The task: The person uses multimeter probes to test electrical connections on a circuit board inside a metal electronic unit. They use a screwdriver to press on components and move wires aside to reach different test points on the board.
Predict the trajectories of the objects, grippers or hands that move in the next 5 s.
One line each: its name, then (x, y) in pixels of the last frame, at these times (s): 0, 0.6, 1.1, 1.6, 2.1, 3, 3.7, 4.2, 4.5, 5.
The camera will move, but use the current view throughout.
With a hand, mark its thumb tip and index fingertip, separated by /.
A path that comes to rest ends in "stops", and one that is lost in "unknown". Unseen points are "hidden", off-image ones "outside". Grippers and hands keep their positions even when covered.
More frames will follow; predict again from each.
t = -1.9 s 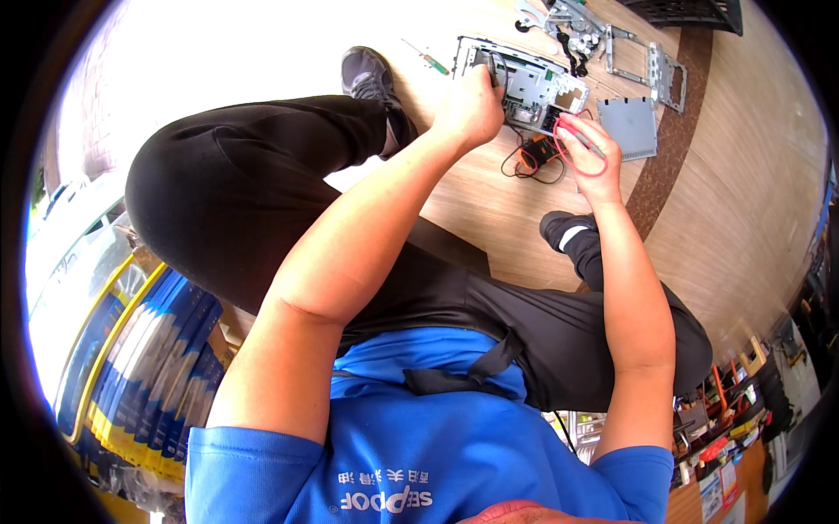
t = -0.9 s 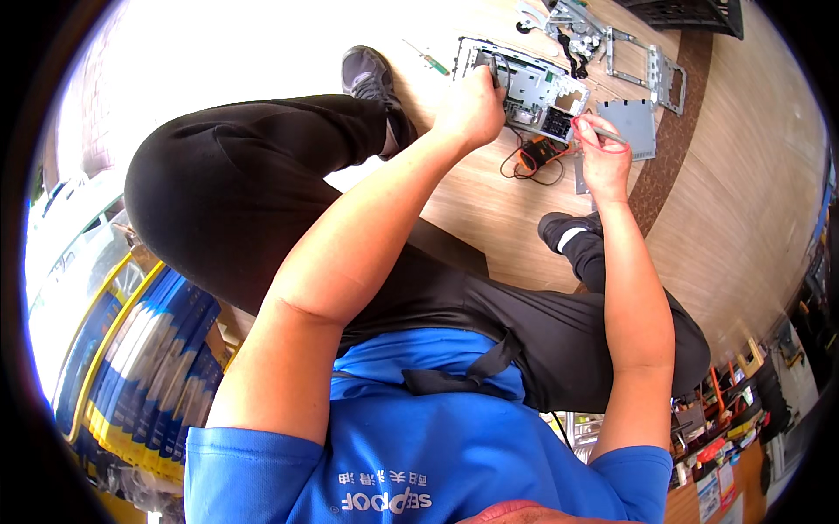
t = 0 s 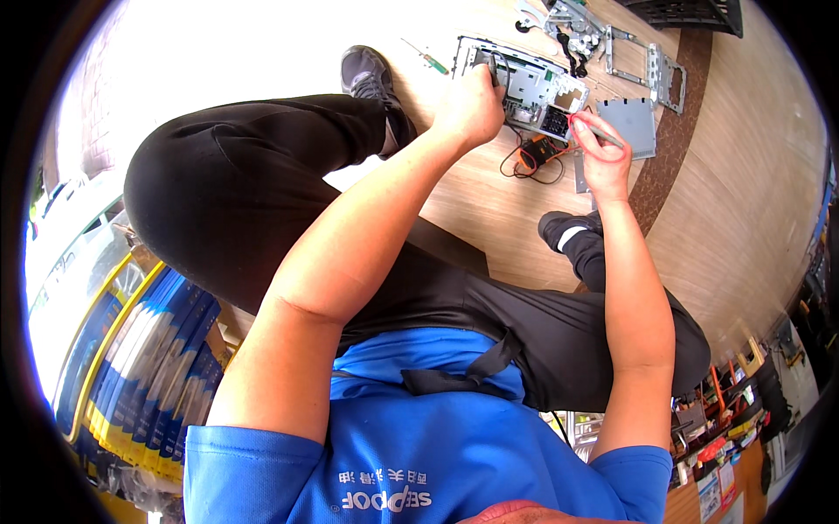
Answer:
red and grey multimeter probe: (595, 130) (596, 132) (594, 131) (592, 131) (591, 131) (589, 132) (587, 131) (585, 122) (584, 110) (579, 98)
black and grey multimeter probe: (493, 69) (493, 71) hidden hidden hidden (493, 70) (491, 70) (483, 62) (477, 53) (513, 150)

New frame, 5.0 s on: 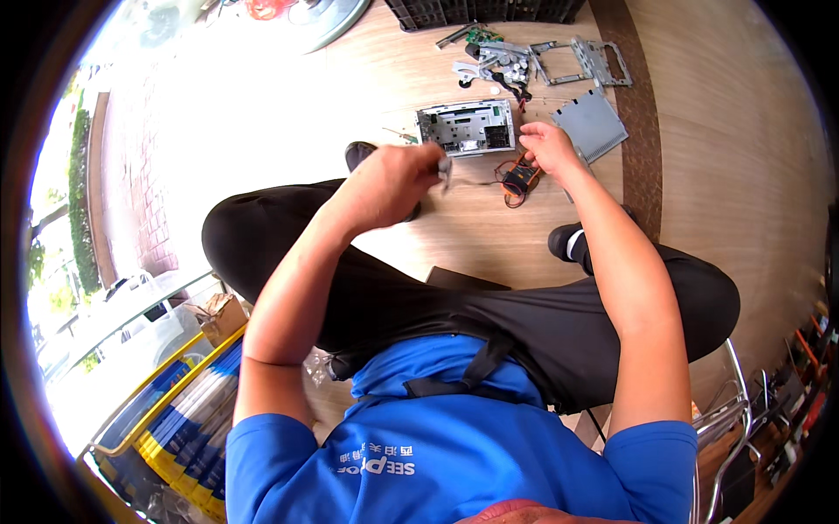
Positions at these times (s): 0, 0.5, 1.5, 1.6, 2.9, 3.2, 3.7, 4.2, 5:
red and grey multimeter probe: (522, 117) (534, 140) (535, 130) (533, 130) (524, 145) (513, 145) stops
black and grey multimeter probe: (443, 170) (492, 286) (489, 273) (488, 272) hidden (479, 216) (461, 170) (456, 165) (446, 162)
left hand: (434, 176)/(437, 167) (479, 273)/(474, 272) (471, 258)/(461, 260) (471, 257)/(460, 260) (478, 261)/(476, 256) (472, 238)/(475, 233) (460, 192)/(471, 178) (457, 178)/(468, 165) (455, 164)/(461, 161)
right hand: (519, 140)/(519, 131) (546, 166)/(549, 160) (528, 135)/(533, 137) (527, 133)/(531, 133) (507, 141)/(509, 141) (495, 143)/(495, 143) stops

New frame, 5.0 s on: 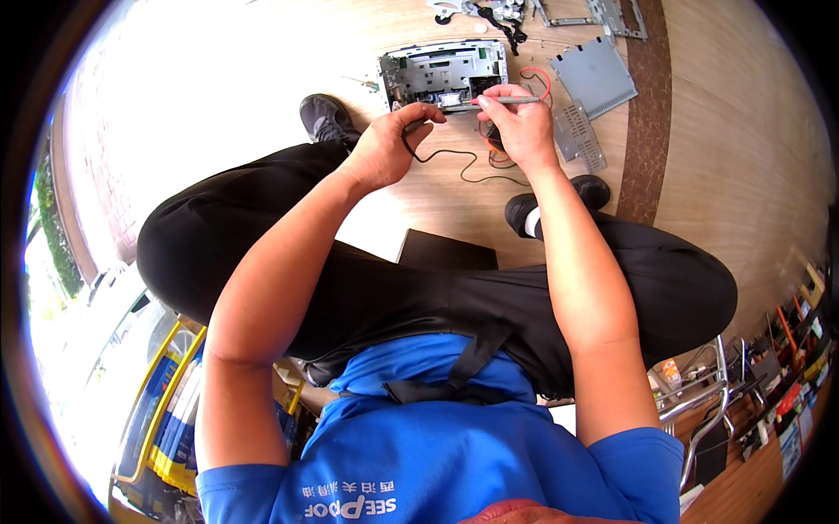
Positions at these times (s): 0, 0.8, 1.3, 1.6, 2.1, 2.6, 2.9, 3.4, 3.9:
black and grey multimeter probe: (418, 123) (420, 121) (424, 119) (434, 114) (424, 110) (413, 113) (411, 117) (411, 118) (419, 114)

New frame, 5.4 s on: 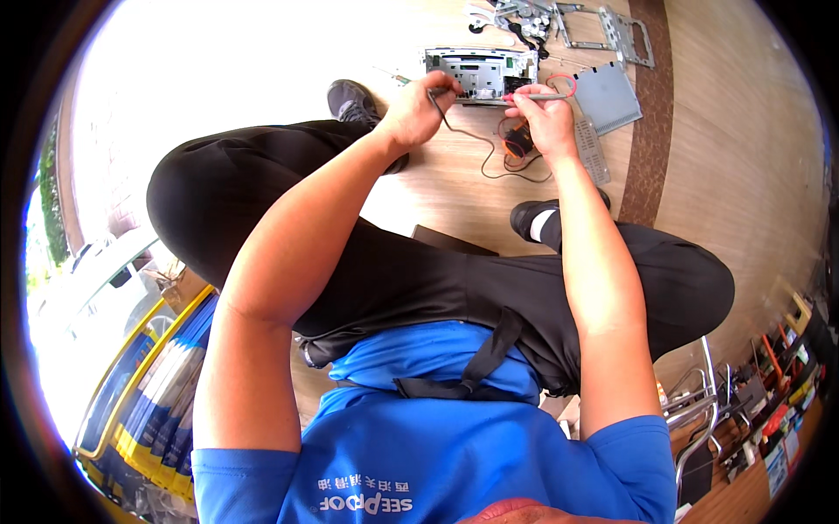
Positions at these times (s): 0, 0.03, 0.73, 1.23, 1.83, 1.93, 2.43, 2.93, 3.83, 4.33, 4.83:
black and grey multimeter probe: (442, 90) (435, 86) (468, 73) (485, 88) (468, 62) (463, 84) (502, 125) (497, 107) stops
left hand: (449, 96)/(455, 92) (446, 90)/(452, 87) (472, 90)/(463, 84) (485, 109)/(479, 101) (478, 75)/(468, 74) (475, 85)/(468, 76) (508, 169)/(511, 137) (506, 117)/(479, 107) (496, 148)/(494, 119) (496, 142)/(490, 112) (507, 142)/(497, 111)

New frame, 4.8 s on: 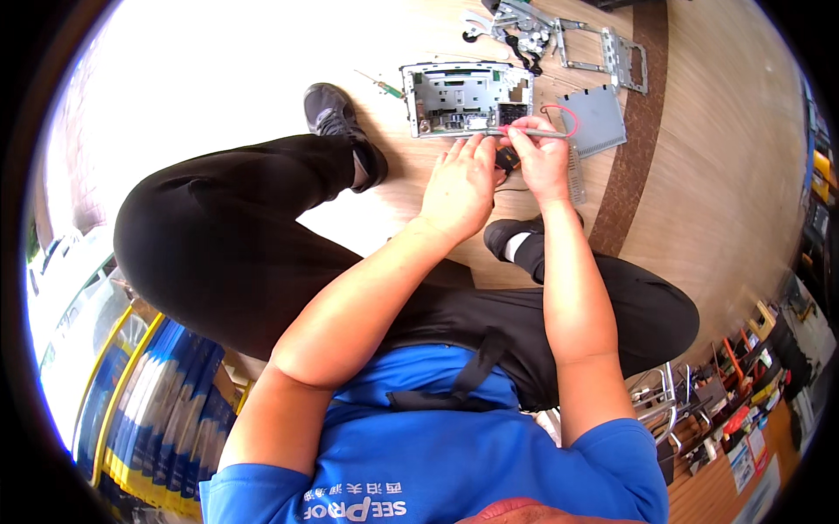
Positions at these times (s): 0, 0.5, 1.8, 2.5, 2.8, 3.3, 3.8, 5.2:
red and grey multimeter probe: (534, 132) (526, 128) (517, 127) (516, 126) stops
black and grey multimeter probe: (484, 134) (474, 138) (466, 138) stops
left hand: (497, 174)/(490, 140) (475, 150)/(473, 132) (475, 143)/(475, 127) stops
right hand: (510, 129)/(512, 125) (503, 125)/(505, 126) (495, 125)/(499, 122) stops

